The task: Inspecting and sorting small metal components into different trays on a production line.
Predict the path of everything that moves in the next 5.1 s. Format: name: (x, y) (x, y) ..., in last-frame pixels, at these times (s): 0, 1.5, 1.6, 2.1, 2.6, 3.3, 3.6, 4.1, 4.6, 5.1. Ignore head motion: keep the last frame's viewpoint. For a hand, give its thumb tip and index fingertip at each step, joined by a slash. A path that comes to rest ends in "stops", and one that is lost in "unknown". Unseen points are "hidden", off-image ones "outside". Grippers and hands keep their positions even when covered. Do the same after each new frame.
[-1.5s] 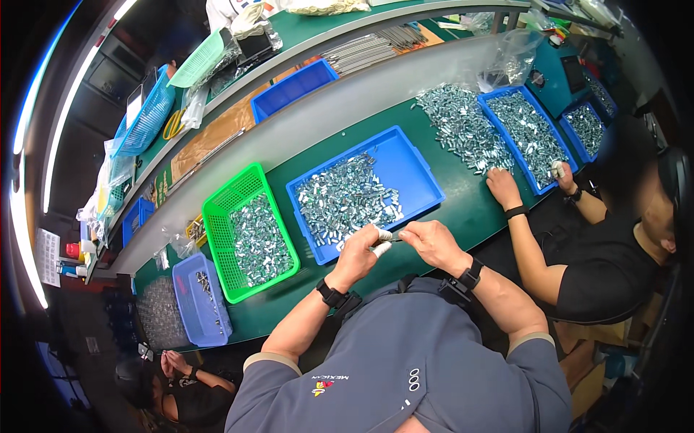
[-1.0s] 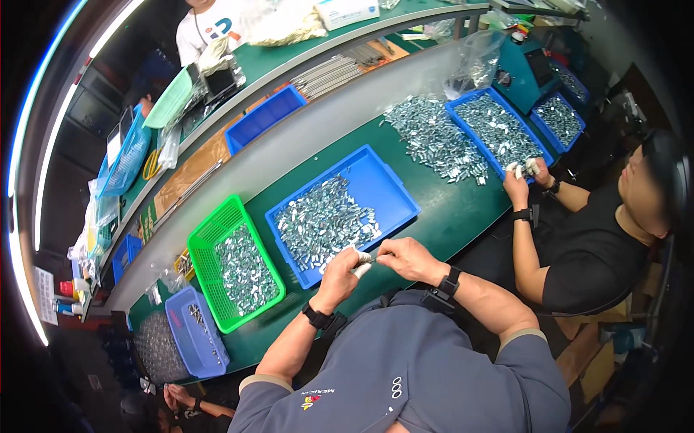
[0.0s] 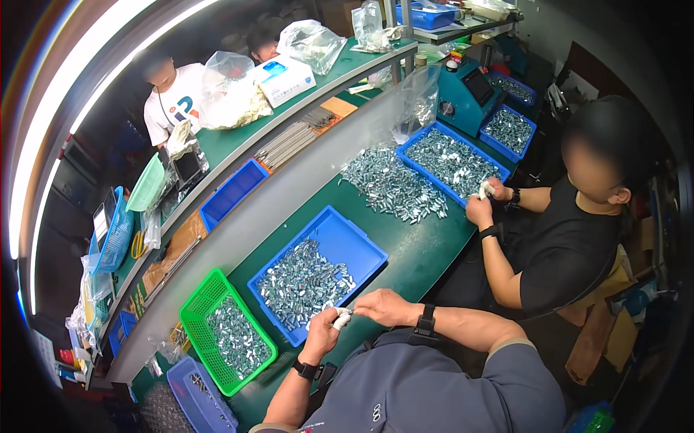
thin metal pin tool: (354, 313) (377, 302) (377, 301) (349, 302) (354, 307) (357, 309) (365, 308) (358, 311) (376, 309) (378, 306)
small metal sleeve: hidden hidden hidden (339, 306) (349, 310) (350, 311) (358, 309) hidden hidden hidden
left hand: (348, 318)/(347, 315) (332, 289)/(330, 284) (333, 289)/(331, 286) (342, 312)/(337, 307) (352, 316)/(347, 310) (356, 315)/(351, 308) (360, 312)/(356, 306) (335, 320)/(334, 319) (287, 321)/(279, 317) (326, 293)/(321, 289)
right hand: (356, 312)/(359, 309) (381, 302)/(383, 303) (381, 300)/(383, 302) (356, 301)/(353, 297) (360, 303)/(361, 302) (360, 305)/(365, 308) (367, 303)/(374, 314) (365, 309)/(368, 309) (382, 308)/(384, 309) (383, 306)/(385, 306)

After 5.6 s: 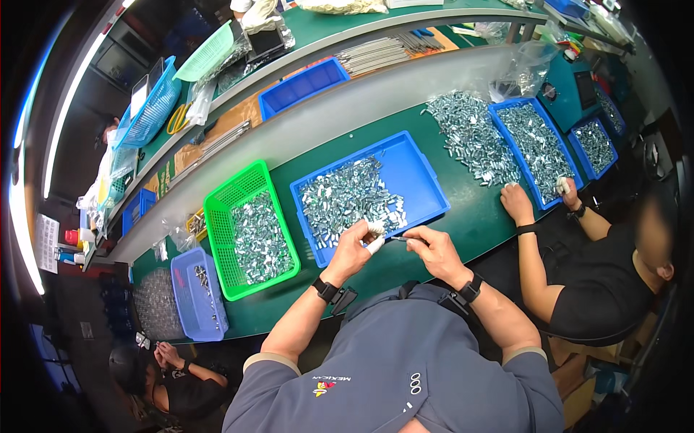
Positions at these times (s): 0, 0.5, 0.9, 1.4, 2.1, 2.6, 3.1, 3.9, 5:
thin metal pin tool: (399, 239) (403, 242) (400, 247) (401, 253) (428, 255) (433, 262) (426, 255) (426, 225) (423, 243)
small metal sleeve: (382, 236) (393, 242) (392, 247) (394, 254) hidden hidden hidden hidden hidden
small metal sleeve: hidden hidden hidden hidden hidden hidden hidden (412, 225) (405, 242)
left hand: (382, 240)/(381, 233) (393, 249)/(393, 240) (393, 254)/(394, 244) (395, 260)/(395, 252) (321, 244)/(318, 234) (389, 224)/(392, 221) (391, 221)/(393, 218) (405, 226)/(410, 223) (402, 240)/(406, 237)
right hand: (411, 241)/(407, 237) (410, 241)/(413, 242) (407, 244)/(410, 250) (406, 252)/(410, 258) (434, 257)/(433, 258) (438, 264)/(438, 262) (432, 259)/(432, 257) (434, 231)/(431, 225) (421, 238)/(423, 241)

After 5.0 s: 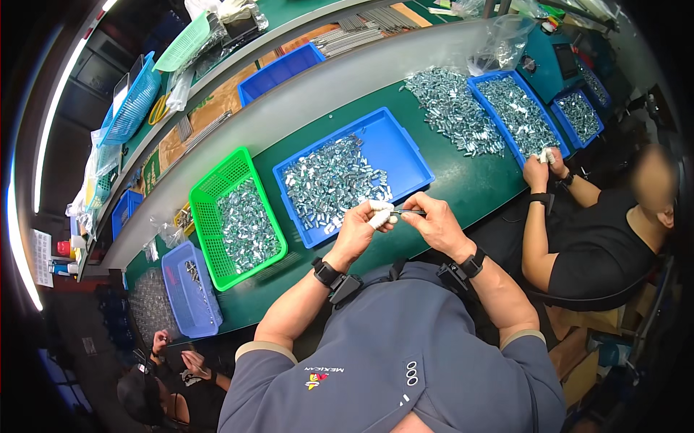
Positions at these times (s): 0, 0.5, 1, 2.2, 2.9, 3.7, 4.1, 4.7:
thin metal pin tool: (408, 212) (395, 217) (387, 222) (420, 218) (392, 209) (392, 212) (389, 212) (384, 219)
small metal sleeve: (390, 213) (388, 217) (377, 225) hidden hidden hidden hidden hidden
left hand: (387, 212)/(391, 209) (387, 217)/(390, 212) (373, 225)/(377, 227) (374, 205)/(376, 199) (379, 210)/(380, 205) (382, 212)/(383, 208) (380, 214)/(381, 213) (374, 218)/(376, 223)
right hand: (406, 207)/(408, 210) (402, 213)/(405, 221) (396, 219)/(399, 221) (425, 219)/(423, 220) (399, 211)/(398, 206) (398, 209)/(401, 213) (393, 210)/(395, 211) (388, 218)/(392, 218)

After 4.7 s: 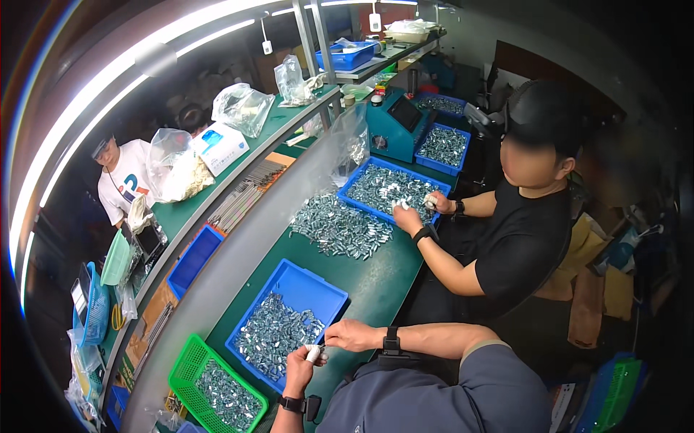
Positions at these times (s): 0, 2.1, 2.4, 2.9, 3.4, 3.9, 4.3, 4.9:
thin metal pin tool: (324, 345) (341, 345) (333, 348) (336, 347) (341, 339) (318, 348) stops
small metal sleeve: hidden hidden hidden hidden (310, 335) (313, 350) stops
left hand: (318, 349)/(322, 351) (313, 335)/(314, 333) (314, 338)/(315, 335) (315, 334)/(318, 330) (311, 339)/(308, 333) (312, 354)/(310, 347) (318, 354)/(313, 348) (320, 354)/(316, 350)
right hand: (327, 344)/(331, 341) (347, 342)/(351, 343) (338, 345)/(341, 344) (341, 344)/(344, 344) (347, 339)/(349, 338) (322, 345)/(323, 344) (325, 343)/(322, 340) (324, 344)/(327, 343)

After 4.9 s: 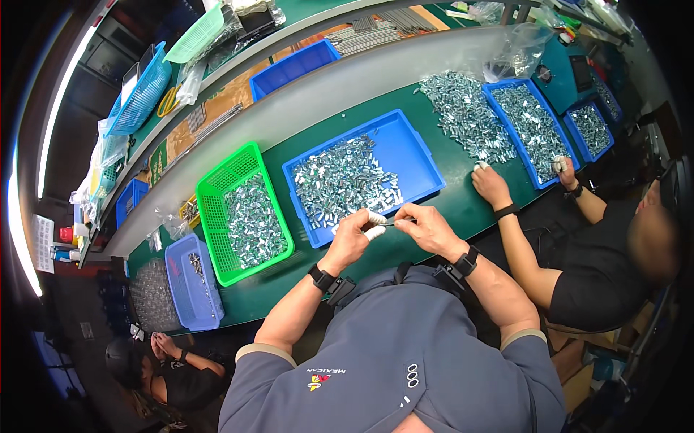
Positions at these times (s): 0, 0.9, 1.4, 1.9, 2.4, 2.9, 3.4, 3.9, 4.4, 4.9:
thin metal pin tool: (390, 224) (386, 232) (382, 231) (412, 225) (430, 229) (407, 209) (397, 217) (396, 221) (393, 224) (394, 234)
small metal sleeve: hidden hidden hidden hidden hidden (389, 208) (388, 217) (388, 222) (385, 224) (387, 234)
left hand: (383, 229)/(381, 222) (383, 238)/(380, 232) (369, 235)/(369, 234) (292, 217)/(287, 211) (380, 196)/(378, 188) (384, 212)/(390, 204) (385, 222)/(389, 215) (385, 227)/(389, 219) (382, 229)/(384, 221) (387, 237)/(387, 230)
right hand: (397, 222)/(399, 222) (393, 229)/(396, 233) (389, 228)/(390, 224) (419, 227)/(419, 227) (435, 231)/(433, 232) (416, 215)/(414, 209) (406, 215)/(404, 212) (402, 218)/(406, 224) (399, 220)/(401, 229) (398, 228)/(399, 240)

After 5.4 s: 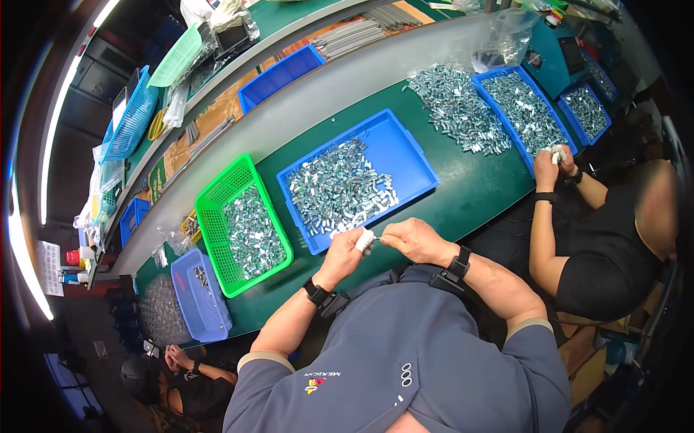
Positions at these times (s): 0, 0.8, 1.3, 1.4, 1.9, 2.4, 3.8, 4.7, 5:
thin metal pin tool: (378, 239) (413, 226) (418, 230) (417, 229) (412, 222) (393, 226) (390, 236) stops
small metal sleeve: hidden hidden hidden hidden (363, 212) (384, 229) stops
left hand: (372, 237)/(370, 244) (317, 226)/(313, 218) (362, 210)/(365, 207) (360, 209)/(364, 208) (362, 215)/(363, 212) (385, 235)/(383, 226) (386, 243)/(385, 235) stops
right hand: (382, 240)/(386, 243) (419, 229)/(418, 227) (421, 232)/(420, 231) (421, 233)/(420, 231) (416, 228)/(413, 224) (403, 226)/(400, 220) (396, 232)/(398, 236) (396, 237)/(397, 236) (395, 235)/(396, 230)

